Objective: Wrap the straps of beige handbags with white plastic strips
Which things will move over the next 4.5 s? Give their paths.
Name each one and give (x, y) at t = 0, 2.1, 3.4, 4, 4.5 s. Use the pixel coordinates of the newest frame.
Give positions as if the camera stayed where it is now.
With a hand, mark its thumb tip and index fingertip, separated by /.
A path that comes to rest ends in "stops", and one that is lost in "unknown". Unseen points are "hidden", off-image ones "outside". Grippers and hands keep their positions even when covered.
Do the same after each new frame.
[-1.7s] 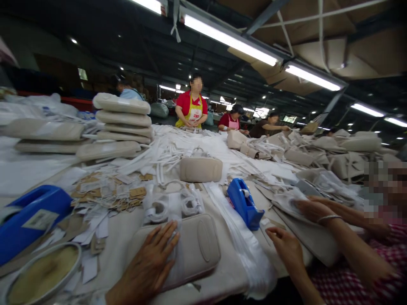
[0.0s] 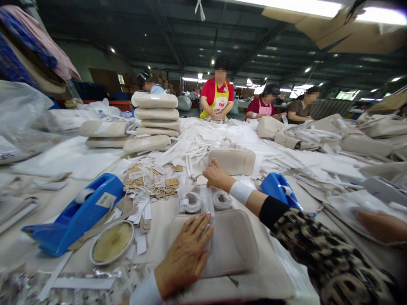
right hand: (209, 185)/(205, 179) (275, 217)/(275, 222) (203, 202)/(203, 198) (203, 186)/(201, 179) (209, 211)/(204, 211)

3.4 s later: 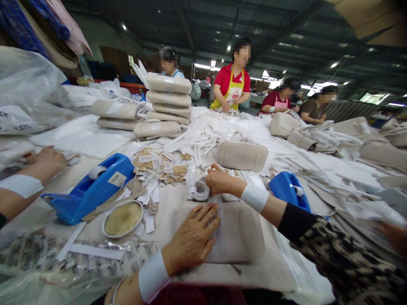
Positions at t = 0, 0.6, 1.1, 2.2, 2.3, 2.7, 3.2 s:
beige handbag with wrapped straps: (221, 232) (221, 232) (221, 232) (217, 231) (216, 230) (217, 258) (231, 266)
left hand: (213, 242)/(223, 219) (213, 241)/(224, 220) (211, 244)/(223, 220) (186, 207)/(181, 194) (188, 205)/(184, 195) (182, 229)/(174, 208) (256, 218)/(270, 212)
right hand: (211, 192)/(211, 187) (212, 176)/(210, 169) (216, 200)/(212, 200) (254, 206)/(249, 201) unknown

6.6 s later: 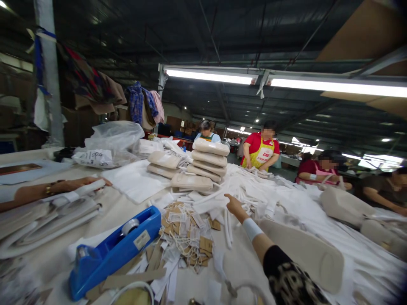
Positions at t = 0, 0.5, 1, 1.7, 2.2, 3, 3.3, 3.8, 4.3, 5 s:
white plastic strip: (213, 202) (236, 188) (376, 290) hidden hidden hidden hidden hidden outside outside
right hand: (221, 199)/(222, 196) (244, 185)/(246, 184) (402, 242)/(391, 221) outside outside outside outside unknown

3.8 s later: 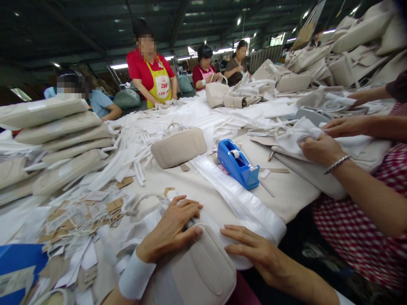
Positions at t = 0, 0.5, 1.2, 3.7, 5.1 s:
beige handbag with wrapped straps: (194, 271) (196, 266) (191, 268) hidden outside
white plastic strip: (220, 240) (216, 229) (208, 226) hidden hidden
left hand: (204, 230)/(201, 224) (206, 230)/(202, 223) (211, 242)/(200, 223) (205, 197)/(208, 191) outside
right hand: (247, 257)/(227, 255) (229, 245)/(229, 240) (219, 240)/(216, 242) unknown

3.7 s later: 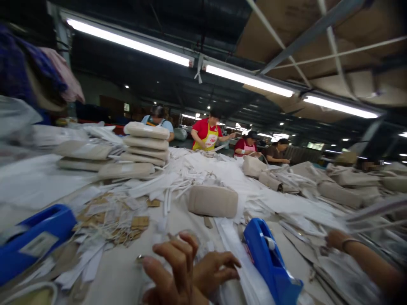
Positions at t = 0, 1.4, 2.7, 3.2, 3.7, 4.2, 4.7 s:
white plastic strip: hidden hidden hidden hidden (139, 195) outside outside
left hand: (238, 277)/(241, 270) outside (115, 255)/(118, 262) (155, 199)/(151, 196) (111, 178)/(111, 180) outside outside

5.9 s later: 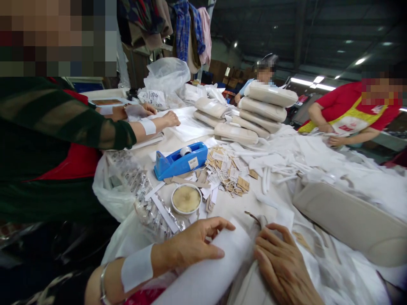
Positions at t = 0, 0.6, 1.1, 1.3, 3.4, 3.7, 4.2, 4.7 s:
beige handbag with wrapped straps: (258, 288) (265, 296) outside outside (270, 304) outside outside (262, 304)
white plastic strip: (211, 269) (225, 274) (217, 283) (223, 271) (247, 252) (237, 264) (238, 253) (240, 252)
left hand: (223, 260)/(234, 231) (253, 259)/(259, 232) (238, 252)/(258, 252) (208, 282)/(239, 288) (247, 302)/(241, 263) outside/(246, 272) outside/(232, 273) outside/(241, 294)
right hand: (260, 250)/(259, 270) (260, 251)/(259, 270) (253, 244)/(249, 261) (251, 243)/(252, 263) (254, 265)/(253, 268) (251, 262)/(251, 269) (251, 262)/(253, 274) (249, 258)/(253, 273)

